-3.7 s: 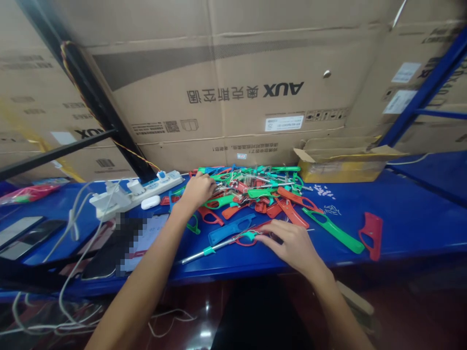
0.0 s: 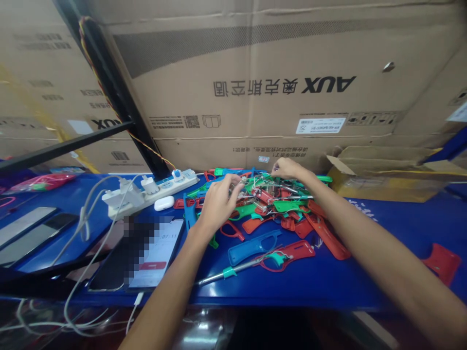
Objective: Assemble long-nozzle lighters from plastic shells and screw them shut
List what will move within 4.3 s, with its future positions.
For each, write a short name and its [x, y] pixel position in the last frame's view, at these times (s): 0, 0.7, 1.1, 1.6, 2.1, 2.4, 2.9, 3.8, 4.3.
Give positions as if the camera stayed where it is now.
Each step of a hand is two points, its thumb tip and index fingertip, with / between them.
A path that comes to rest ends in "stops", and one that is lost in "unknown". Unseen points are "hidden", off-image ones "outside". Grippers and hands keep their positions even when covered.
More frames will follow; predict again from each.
translucent red fuel tank: hidden [268, 198] [268, 198] [267, 197] [268, 198] [267, 198] [268, 198] [315, 229] [309, 245]
left hand: [242, 185]/[242, 183] [261, 198]/[261, 194] [259, 198]/[258, 192] [253, 193]/[259, 183] [256, 195]/[264, 186] [254, 194]/[266, 186] [254, 196]/[263, 188] [291, 241]/[294, 211] [273, 244]/[271, 249]
right hand: [268, 171]/[269, 169] [266, 187]/[268, 194] [266, 185]/[266, 192] [266, 184]/[266, 190] [266, 185]/[266, 191] [266, 186]/[265, 192] [263, 188]/[263, 195] [309, 227]/[301, 217] [307, 249]/[297, 239]

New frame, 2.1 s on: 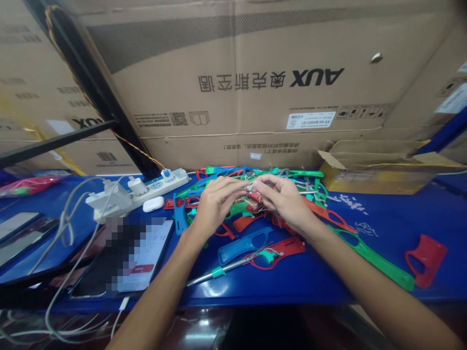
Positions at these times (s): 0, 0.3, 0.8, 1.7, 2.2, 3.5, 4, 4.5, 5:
translucent red fuel tank: [256, 195] [255, 196] [256, 195] [302, 226] [299, 242] [299, 259] [298, 264] stops
left hand: [245, 193]/[252, 183] [242, 192]/[253, 183] [242, 194]/[251, 186] [279, 239]/[282, 208] [264, 242]/[262, 246] [265, 260]/[272, 258] [264, 264]/[271, 264] stops
right hand: [253, 182]/[254, 189] [253, 183]/[253, 189] [250, 186]/[252, 193] [296, 224]/[288, 214] [296, 246]/[287, 236] [289, 262]/[284, 258] [292, 267]/[282, 261] stops

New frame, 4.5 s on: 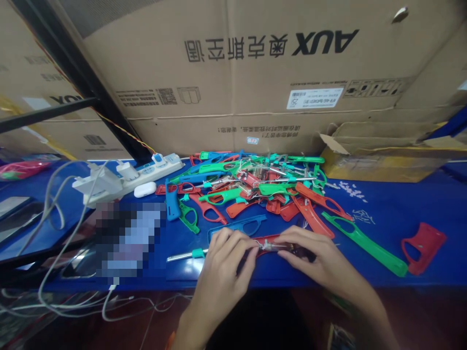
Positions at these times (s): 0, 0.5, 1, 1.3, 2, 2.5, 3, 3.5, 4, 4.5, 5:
open red lighter body with metal nozzle and green trigger: [259, 245] [258, 246] [259, 247] [259, 248] [259, 248] [259, 249] [257, 249] [252, 249] [251, 250] stops
left hand: [255, 250]/[261, 251] [255, 251]/[261, 252] [257, 252]/[261, 254] [256, 252]/[260, 256] [258, 252]/[261, 256] [257, 251]/[262, 253] [258, 251]/[263, 246] [243, 260]/[241, 238] [244, 260]/[245, 242] [245, 264]/[246, 246] [246, 265]/[247, 247]
right hand: [281, 254]/[273, 247] [282, 257]/[273, 249] [283, 257]/[271, 250] [283, 258]/[268, 252] [283, 259]/[269, 253] [284, 258]/[272, 250] [283, 253]/[272, 244] [283, 245]/[274, 238] [281, 250]/[272, 245] [279, 251]/[269, 246] [280, 253]/[269, 251]

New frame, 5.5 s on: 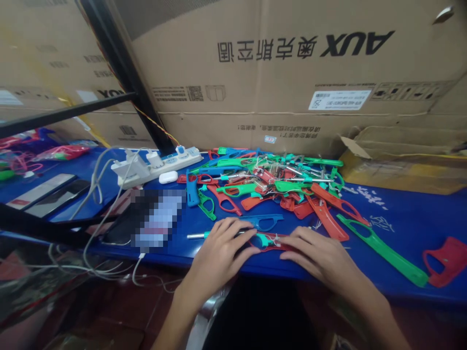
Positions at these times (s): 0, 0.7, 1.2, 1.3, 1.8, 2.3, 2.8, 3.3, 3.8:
left hand: [259, 250]/[260, 235] [252, 241]/[254, 235] [250, 240]/[255, 239] [250, 240]/[256, 238] [248, 237]/[252, 237] [250, 237]/[254, 238] [250, 237]/[253, 236] [245, 240]/[266, 235] [250, 239]/[265, 230]

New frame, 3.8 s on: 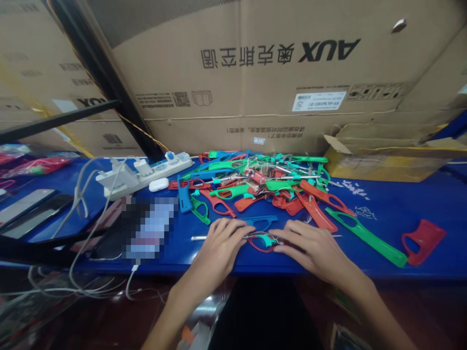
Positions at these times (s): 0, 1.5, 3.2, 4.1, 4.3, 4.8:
red lighter shell cover: [423, 241] [423, 241] [348, 268] [280, 236] stops
left hand: [245, 239]/[259, 229] [245, 242]/[257, 234] [237, 231]/[238, 215] [243, 234]/[251, 225] [246, 231]/[253, 226] [248, 236]/[252, 223]
right hand: [277, 247]/[269, 234] [277, 257]/[271, 232] [338, 272]/[325, 257] [298, 249]/[294, 229] [297, 248]/[293, 232] [301, 246]/[294, 230]

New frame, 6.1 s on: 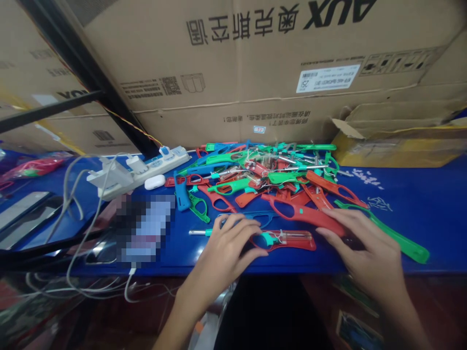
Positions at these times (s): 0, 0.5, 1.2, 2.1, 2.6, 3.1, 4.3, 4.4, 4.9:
red lighter shell cover: [306, 214] [298, 220] [310, 208] [310, 210] [308, 212] [305, 214] [281, 240] stops
left hand: [268, 254]/[263, 237] [270, 254]/[262, 236] [273, 261]/[256, 236] [269, 257]/[257, 243] [271, 253]/[263, 239] [262, 244]/[257, 224] [244, 237]/[251, 230] stops
right hand: [321, 227]/[323, 213] [315, 231]/[314, 215] [322, 220]/[327, 209] [321, 220]/[326, 211] [321, 223]/[327, 213] [320, 228]/[325, 217] [304, 250]/[298, 234] stops

